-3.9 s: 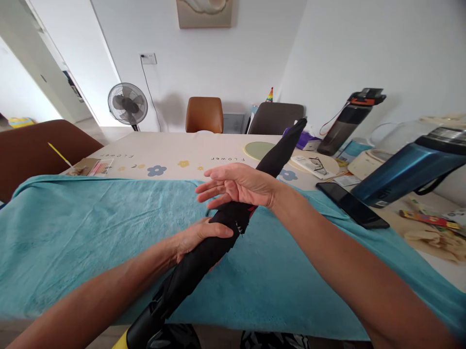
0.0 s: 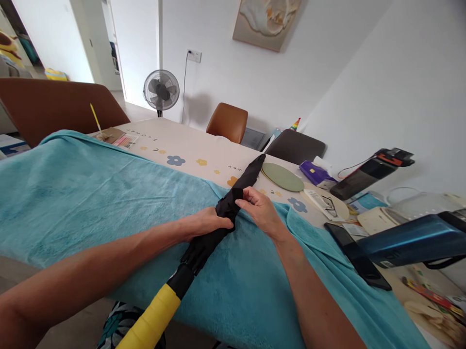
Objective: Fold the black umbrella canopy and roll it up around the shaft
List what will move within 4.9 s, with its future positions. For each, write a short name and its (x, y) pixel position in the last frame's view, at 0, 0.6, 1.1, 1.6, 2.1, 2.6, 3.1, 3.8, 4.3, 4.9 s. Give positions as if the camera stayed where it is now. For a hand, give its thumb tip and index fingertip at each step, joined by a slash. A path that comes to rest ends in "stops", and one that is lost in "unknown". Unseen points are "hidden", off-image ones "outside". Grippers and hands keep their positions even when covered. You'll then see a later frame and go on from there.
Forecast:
black umbrella with yellow handle: (224, 210) (223, 211) (224, 215) (227, 218) (227, 224) stops
left hand: (234, 224)/(228, 226) (238, 213)/(226, 225) (239, 224)/(226, 225) (235, 233)/(227, 223) (224, 235)/(225, 219) (225, 239)/(233, 211) (226, 238)/(234, 208) (225, 238)/(238, 215) (225, 238)/(235, 213) (226, 236)/(228, 214)
right hand: (238, 200)/(237, 199) (232, 195)/(232, 194) (227, 194)/(227, 196) (231, 192)/(227, 195) (244, 198)/(238, 200) (248, 202)/(241, 203) (248, 203)/(243, 204) (242, 204)/(237, 207) (237, 205)/(237, 202) (264, 197)/(261, 197)

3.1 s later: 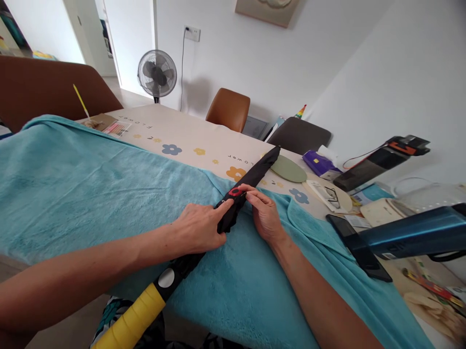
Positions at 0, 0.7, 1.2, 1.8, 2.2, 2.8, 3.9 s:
black umbrella with yellow handle: (224, 215) (225, 215) (226, 215) (227, 215) (225, 207) (230, 204) hidden
right hand: (247, 194)/(241, 195) (240, 195)/(235, 198) (236, 196)/(235, 193) (265, 188)/(261, 188) (266, 187)/(263, 188) (253, 182)/(243, 187) (244, 177)/(240, 182)

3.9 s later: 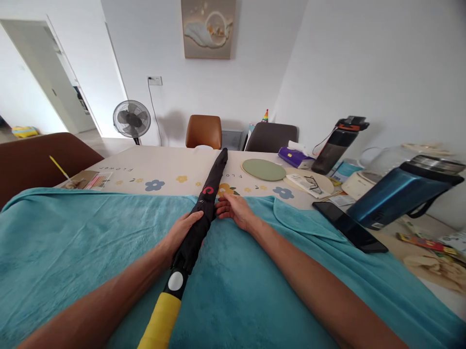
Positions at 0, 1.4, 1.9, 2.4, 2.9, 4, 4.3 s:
black umbrella with yellow handle: hidden (205, 216) (202, 215) (194, 209) (194, 208) (205, 213) (197, 210)
right hand: (223, 194)/(220, 199) (220, 203)/(224, 208) (220, 202)/(225, 207) (222, 201)/(228, 205) (224, 189)/(221, 200) (218, 205)/(225, 201) (220, 203)/(222, 195)

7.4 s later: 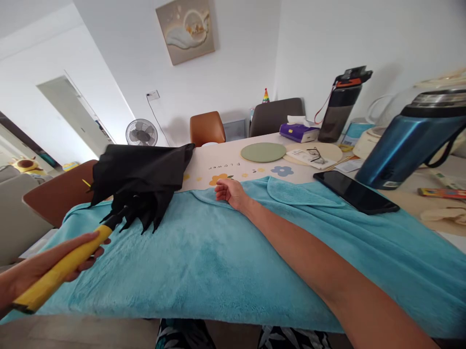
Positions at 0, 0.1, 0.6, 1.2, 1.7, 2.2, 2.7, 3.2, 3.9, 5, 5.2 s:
black umbrella with yellow handle: hidden (143, 195) (147, 197) (151, 200) (158, 200) (161, 202) (163, 201) (172, 199) (190, 192) (170, 193) (176, 192)

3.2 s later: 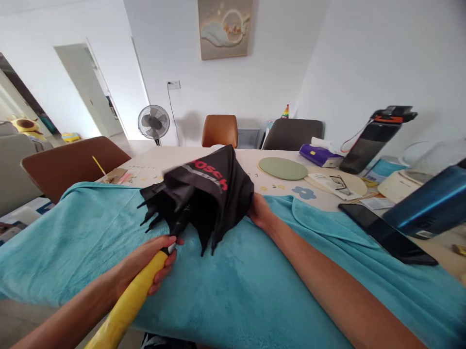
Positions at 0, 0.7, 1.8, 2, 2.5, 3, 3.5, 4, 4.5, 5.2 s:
black umbrella with yellow handle: (195, 202) (212, 197) (197, 195) (200, 195) (205, 197) (203, 198) (198, 196) (199, 197) (202, 198) (205, 199)
left hand: (177, 237)/(182, 243) (221, 230)/(216, 243) (216, 229)/(212, 241) (216, 229)/(215, 238) (210, 214)/(215, 226) (209, 214)/(211, 226) (198, 206)/(203, 212) (201, 208)/(207, 217) stops

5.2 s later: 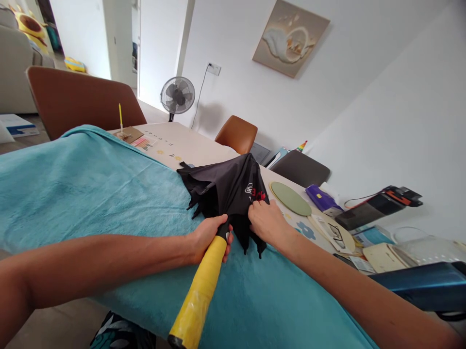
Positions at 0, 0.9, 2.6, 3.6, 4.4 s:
left hand: (227, 216)/(232, 229) (226, 216)/(231, 229) (226, 216)/(231, 230) (238, 222)/(232, 228) (232, 230)/(226, 228)
right hand: (253, 220)/(253, 214) (260, 183)/(257, 181) (255, 153)/(250, 147) (216, 167)/(211, 166) (200, 178)/(196, 179)

